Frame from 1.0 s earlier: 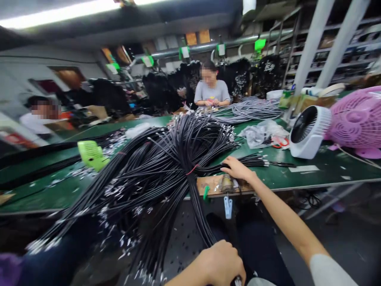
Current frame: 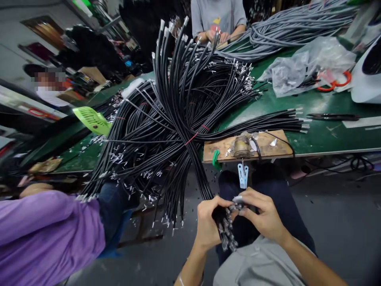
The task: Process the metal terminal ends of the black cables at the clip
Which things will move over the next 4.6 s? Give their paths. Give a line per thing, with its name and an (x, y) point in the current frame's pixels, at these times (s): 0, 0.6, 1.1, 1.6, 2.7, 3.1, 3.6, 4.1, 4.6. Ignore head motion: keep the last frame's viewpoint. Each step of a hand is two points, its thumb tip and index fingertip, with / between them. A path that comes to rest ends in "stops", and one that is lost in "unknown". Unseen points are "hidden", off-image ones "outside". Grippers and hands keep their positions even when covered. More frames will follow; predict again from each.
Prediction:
left hand: (235, 211)/(233, 209) (237, 210)/(237, 198) (237, 206)/(239, 202) (237, 205)/(239, 201) (239, 212)/(242, 214) (238, 205)/(240, 208) (240, 195)/(244, 194) (241, 204)/(243, 202) (242, 207)/(243, 204)
right hand: (239, 211)/(236, 203) (241, 196)/(239, 197) (250, 187)/(251, 201) (243, 195)/(245, 203) (248, 205)/(245, 212) (246, 173)/(248, 184) (247, 166)/(239, 176) (259, 189)/(258, 192) (248, 197)/(248, 202)

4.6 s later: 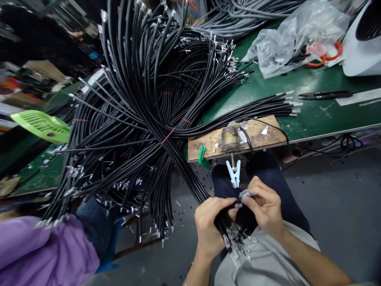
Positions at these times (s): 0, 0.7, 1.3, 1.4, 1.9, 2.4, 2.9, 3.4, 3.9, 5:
left hand: (236, 208)/(237, 205) (232, 206)/(235, 212) (235, 213)/(233, 217) (236, 215)/(235, 217) (228, 200)/(230, 204) (230, 192)/(234, 194) (234, 203)/(232, 203) (230, 207)/(237, 199) (232, 201)/(236, 201) (230, 201)/(233, 205)
right hand: (242, 196)/(242, 202) (244, 199)/(237, 193) (237, 201)/(235, 205) (238, 205)/(236, 209) (239, 165)/(232, 177) (238, 162)/(226, 173) (249, 197)/(246, 194) (241, 198)/(239, 200) (242, 188)/(241, 192) (233, 194)/(236, 195)

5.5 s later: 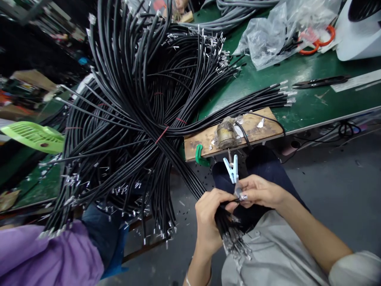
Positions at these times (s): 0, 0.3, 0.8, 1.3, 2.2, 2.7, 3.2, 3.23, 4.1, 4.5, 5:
left hand: (236, 199)/(237, 202) (233, 196)/(233, 198) (232, 189)/(236, 189) (239, 199)/(240, 199) (236, 200)/(239, 203) (233, 198)/(235, 204) (230, 193)/(232, 200) (230, 192)/(232, 199) (237, 199)/(236, 203) (233, 190)/(235, 194) (236, 197)/(239, 197)
right hand: (241, 196)/(241, 197) (235, 160)/(233, 173) (236, 156)/(226, 173) (248, 206)/(244, 199) (237, 186)/(245, 198) (236, 191)/(236, 189) (240, 198)/(236, 198) (240, 201)/(236, 201) (237, 173)/(241, 185) (234, 155)/(225, 168) (255, 172)/(249, 174)

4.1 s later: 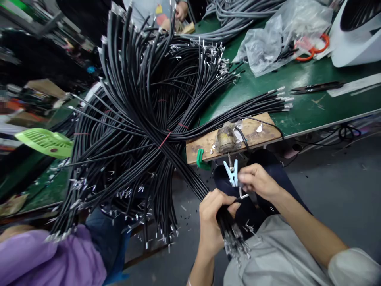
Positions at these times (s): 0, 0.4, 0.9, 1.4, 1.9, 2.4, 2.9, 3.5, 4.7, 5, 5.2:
left hand: (237, 202)/(237, 207) (233, 193)/(235, 197) (236, 200)/(239, 201) (236, 215)/(246, 212) (238, 216)/(243, 207) (235, 203)/(237, 206) (237, 198)/(238, 197) (233, 206)/(235, 211) (233, 191)/(236, 196) (232, 194)/(235, 197) (234, 201)/(236, 201)
right hand: (236, 176)/(241, 188) (233, 159)/(225, 172) (255, 175)/(249, 177) (253, 208)/(250, 204) (247, 215)/(237, 213) (233, 187)/(244, 201) (238, 189)/(242, 195) (238, 200)/(237, 200) (230, 160)/(226, 172) (242, 159)/(233, 175) (255, 178)/(250, 176)

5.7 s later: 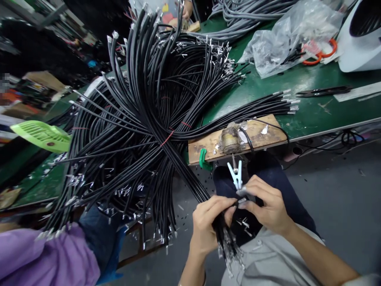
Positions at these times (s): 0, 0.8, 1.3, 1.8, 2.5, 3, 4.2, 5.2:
left hand: (232, 208)/(237, 204) (240, 203)/(242, 205) (236, 199)/(238, 207) (231, 195)/(234, 203) (241, 211)/(241, 215) (236, 198)/(237, 201) (231, 212)/(240, 206) (239, 201)/(240, 203)
right hand: (240, 204)/(238, 199) (240, 188)/(246, 200) (240, 194)/(240, 193) (246, 208)/(244, 208) (242, 199)/(251, 208) (237, 162)/(230, 177) (249, 206)/(247, 206) (244, 192)/(241, 195)

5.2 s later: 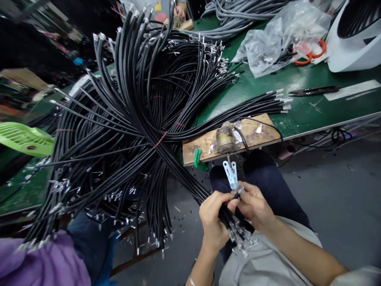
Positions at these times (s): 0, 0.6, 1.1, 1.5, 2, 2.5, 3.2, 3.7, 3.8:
left hand: (235, 200)/(236, 202) (229, 197)/(232, 208) (234, 207)/(234, 217) (234, 205)/(235, 211) (234, 195)/(236, 199) (235, 213)/(238, 206) (233, 204)/(237, 205) (234, 204)/(233, 214) (236, 204)/(232, 212)
right hand: (240, 191)/(236, 195) (239, 192)/(241, 198) (238, 206)/(238, 214) (234, 169)/(241, 181) (233, 158)/(224, 175) (258, 188)/(257, 189) (242, 198)/(241, 208) (239, 195)/(239, 196) (236, 191)/(237, 195)

